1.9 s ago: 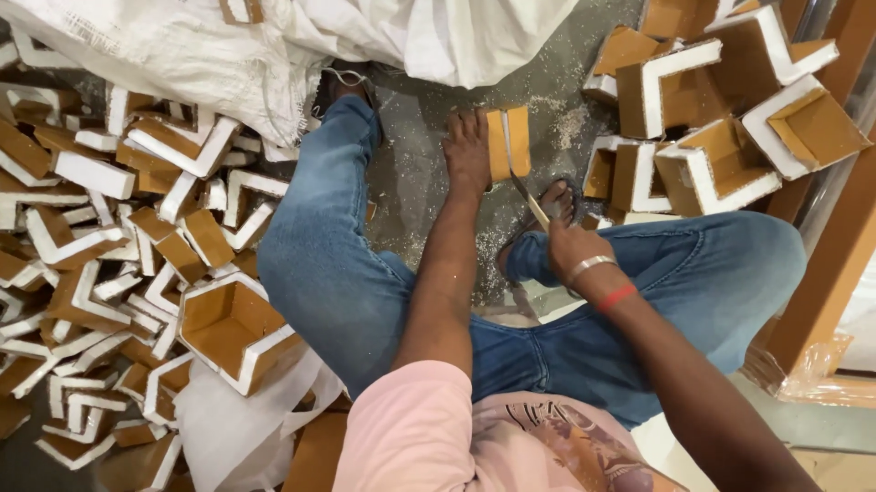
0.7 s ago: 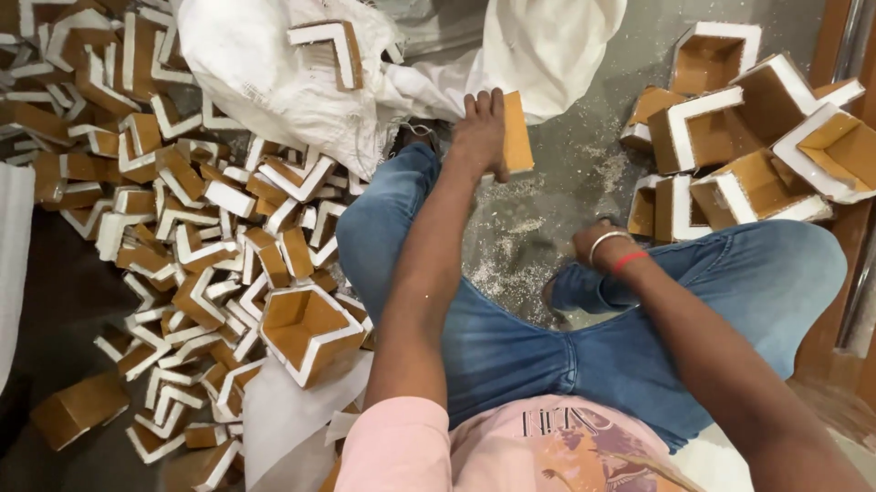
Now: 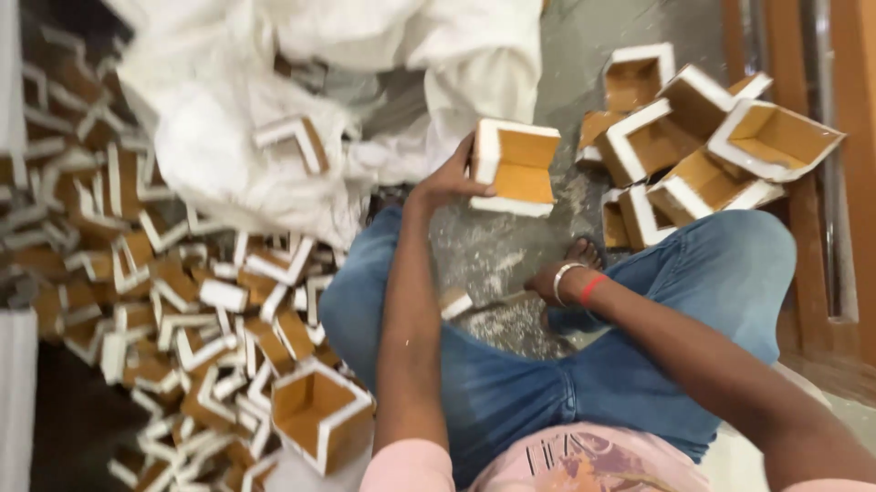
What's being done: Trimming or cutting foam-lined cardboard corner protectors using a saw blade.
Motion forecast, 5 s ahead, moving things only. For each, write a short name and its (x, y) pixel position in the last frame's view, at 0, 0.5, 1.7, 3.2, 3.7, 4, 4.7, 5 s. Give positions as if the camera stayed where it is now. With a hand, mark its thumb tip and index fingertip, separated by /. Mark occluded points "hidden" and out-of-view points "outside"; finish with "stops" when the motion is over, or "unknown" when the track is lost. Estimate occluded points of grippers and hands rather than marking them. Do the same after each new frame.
saw blade with taped handle: (498, 302) (536, 284) (534, 276) (532, 283) (530, 279) (536, 274) (557, 273) (571, 255)
foam-lined cardboard corner protector: (515, 167) (554, 182) (749, 182) stops
foam-lined cardboard corner protector: hidden hidden hidden hidden hidden (386, 68) (274, 141) (213, 178)
small L-shaped foam and cardboard piece: hidden hidden hidden (344, 99) (344, 74) hidden hidden hidden
left hand: (494, 198)/(484, 128) (546, 207)/(525, 142) (572, 147)/(558, 151) (365, 114)/(344, 113) (389, 78)/(359, 65) (346, 56)/(337, 62) (212, 173)/(214, 161) (222, 195)/(171, 186)
right hand: (545, 295)/(531, 290) (576, 294)/(571, 290) (567, 283)/(560, 278) (572, 286)/(564, 280) (565, 284)/(560, 277) (565, 273)/(559, 271) (591, 268)/(581, 264) (606, 249)/(596, 245)

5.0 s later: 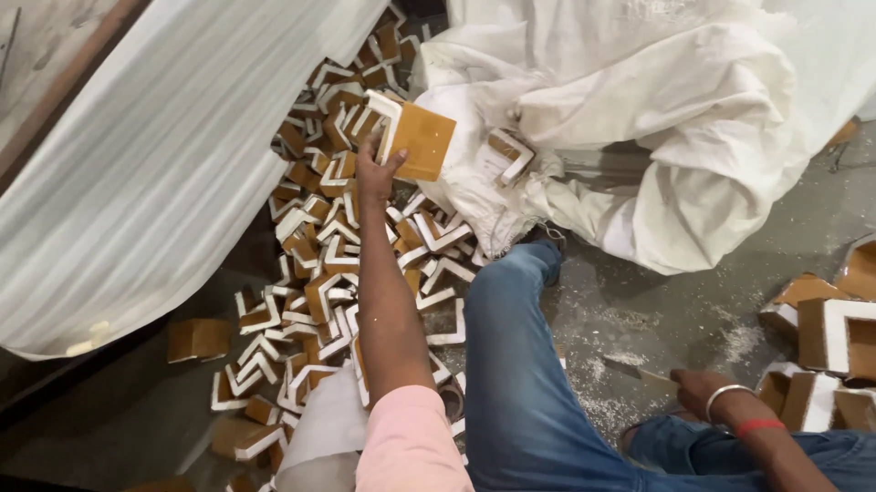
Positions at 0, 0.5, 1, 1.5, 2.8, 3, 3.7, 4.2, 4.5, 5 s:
saw blade with taped handle: (643, 374) (776, 262) (706, 257) (674, 313) (699, 281) (682, 287) (815, 264) (875, 221) (875, 212) (869, 228)
foam-lined cardboard corner protector: (411, 137) (592, 205) (644, 331) (572, 345) (585, 338) (584, 336) (629, 329) (650, 160) (638, 217) (621, 326)
large white woven sack: (602, 130) (602, 130) (602, 130) (602, 130) (602, 130) (602, 130) (602, 130) (549, 112) (562, 120) (536, 140)
left hand: (408, 150)/(382, 126) (556, 237)/(576, 213) (591, 320)/(620, 295) (570, 337)/(572, 315) (575, 331)/(581, 315) (573, 331)/(581, 315) (609, 311)/(622, 297) (620, 163)/(627, 152) (613, 214)/(620, 207) (605, 310)/(615, 303)
right hand: (683, 388)/(674, 380) (735, 337)/(739, 312) (674, 327)/(683, 304) (714, 324)/(714, 325) (733, 316)/(735, 308) (722, 323)/(720, 320) (821, 311)/(828, 309) (849, 276)/(844, 279) (850, 271)/(843, 275) (842, 284)/(834, 289)

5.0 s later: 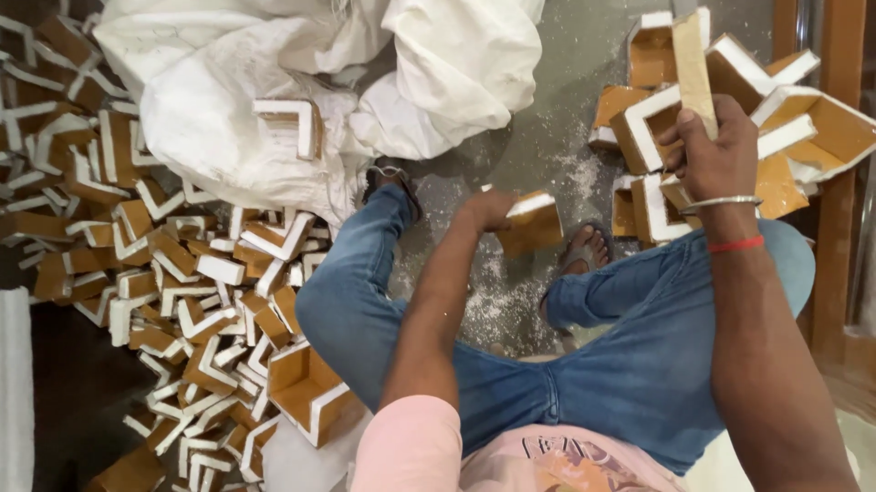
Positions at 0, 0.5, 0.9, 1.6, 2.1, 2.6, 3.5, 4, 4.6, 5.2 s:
saw blade with taped handle: (687, 27) (528, 196) (531, 201) (530, 198) (536, 195) (536, 209) (534, 204) (551, 166) (544, 171) (544, 181)
foam-lined cardboard corner protector: (527, 223) (491, 207) (489, 197) (505, 190) (504, 188) (510, 196) (505, 197) (497, 199) stops
left hand: (505, 218)/(510, 202) (500, 207)/(497, 181) (504, 205)/(500, 165) (507, 213)/(496, 158) (506, 208)/(491, 163) (500, 200)/(490, 164) (506, 210)/(494, 161) (519, 125)/(527, 128) (517, 99)/(525, 121) (522, 113)/(523, 131)
right hand: (684, 110)/(680, 115) (563, 240)/(576, 232) (555, 246)/(562, 239) (551, 240)/(556, 238) (553, 242)/(560, 237) (557, 243)/(562, 239) (553, 250)/(558, 243) (556, 222)/(562, 222) (553, 218)/(558, 226) (561, 219)/(566, 226)

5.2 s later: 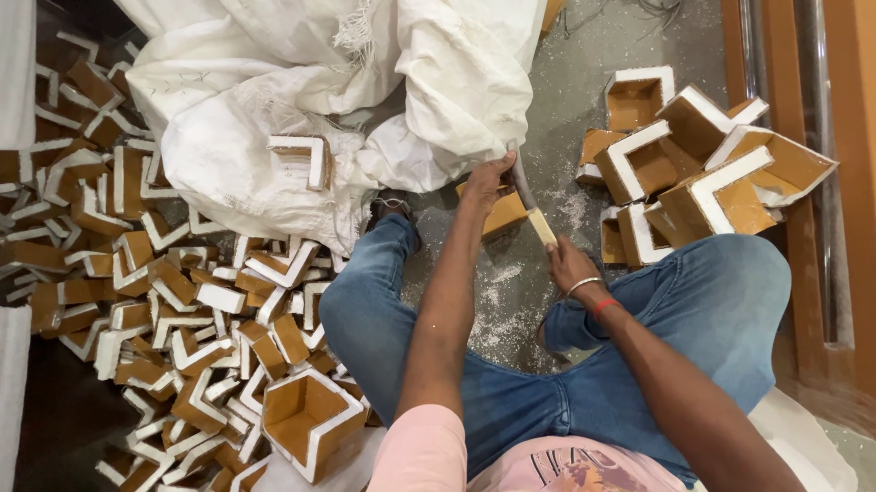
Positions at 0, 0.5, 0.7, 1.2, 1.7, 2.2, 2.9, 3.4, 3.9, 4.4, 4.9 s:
saw blade with taped handle: (532, 210) (535, 218) (528, 221) (525, 226) (524, 225) (526, 225) (522, 225) (520, 223) (517, 221) (514, 213) (522, 221)
foam-lined cardboard corner protector: (500, 209) (492, 191) (495, 199) (498, 211) (498, 211) (505, 206) (506, 205) (495, 207) stops
left hand: (512, 152)/(512, 168) (489, 224)/(466, 183) (486, 224)/(470, 189) (495, 227)/(484, 201) (494, 228)/(484, 202) (495, 240)/(490, 192) (499, 241)/(492, 195) (498, 232)/(494, 199) (500, 224)/(496, 197) stops
right hand: (549, 242)/(553, 250) (547, 254)/(558, 251) (541, 259)/(552, 251) (538, 262)/(549, 258) (538, 262)/(550, 258) (545, 262)/(549, 258) (539, 261)/(544, 257) (536, 255)/(542, 251) (532, 249)/(537, 250) (528, 237)/(534, 234) (543, 254)/(549, 256)

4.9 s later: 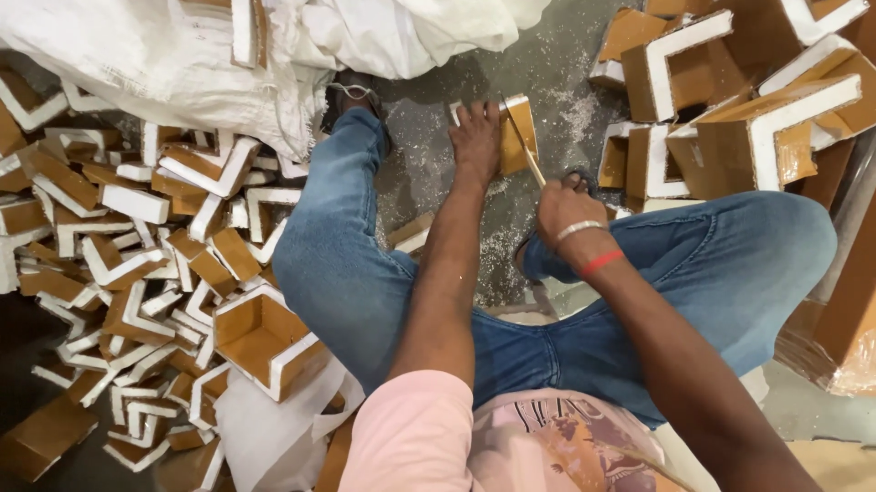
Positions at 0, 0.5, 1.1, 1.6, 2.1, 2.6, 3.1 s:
left hand: (488, 142)/(491, 107) (491, 141)/(491, 108) (492, 131)/(485, 105) (494, 136)/(487, 105) (507, 135)/(490, 100) (504, 136)/(491, 108) (502, 162)/(491, 105)

